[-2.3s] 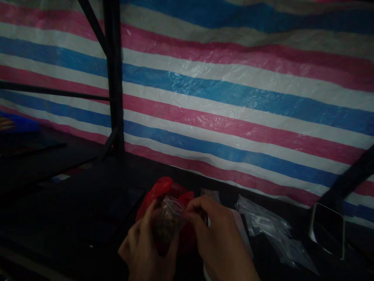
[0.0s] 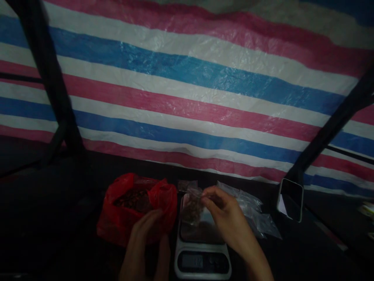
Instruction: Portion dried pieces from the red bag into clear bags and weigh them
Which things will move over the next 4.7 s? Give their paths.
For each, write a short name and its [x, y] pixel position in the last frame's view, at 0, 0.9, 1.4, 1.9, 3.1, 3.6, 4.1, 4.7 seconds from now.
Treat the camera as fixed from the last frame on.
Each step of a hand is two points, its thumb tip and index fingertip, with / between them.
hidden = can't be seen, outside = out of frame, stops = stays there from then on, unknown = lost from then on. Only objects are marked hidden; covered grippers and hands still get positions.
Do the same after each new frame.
small clear bag of dried pieces: [192, 208] [145, 206] [146, 206] [150, 212] [197, 217] [197, 217] [197, 217] [163, 225]
left hand: [160, 229]/[159, 210] [147, 220]/[153, 210] [147, 220]/[152, 213] [143, 218]/[150, 206] [157, 224]/[161, 210] unknown
right hand: [201, 198]/[198, 202] [147, 190]/[140, 185] [146, 192]/[139, 188] [146, 189]/[146, 186] [226, 194]/[221, 192] [225, 191]/[219, 189] [212, 198]/[208, 193] [168, 209]/[168, 200]

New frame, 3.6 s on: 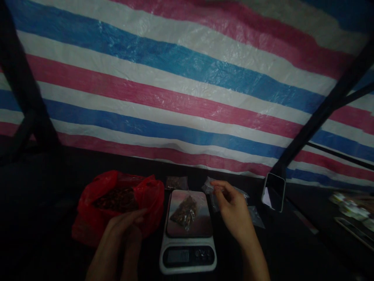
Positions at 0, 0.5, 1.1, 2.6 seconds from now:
small clear bag of dried pieces: [185, 213] [185, 213] [148, 223] [177, 173]
right hand: [213, 186]/[208, 184] [200, 193]/[197, 189] [152, 207]/[153, 198] [187, 167]/[193, 166]

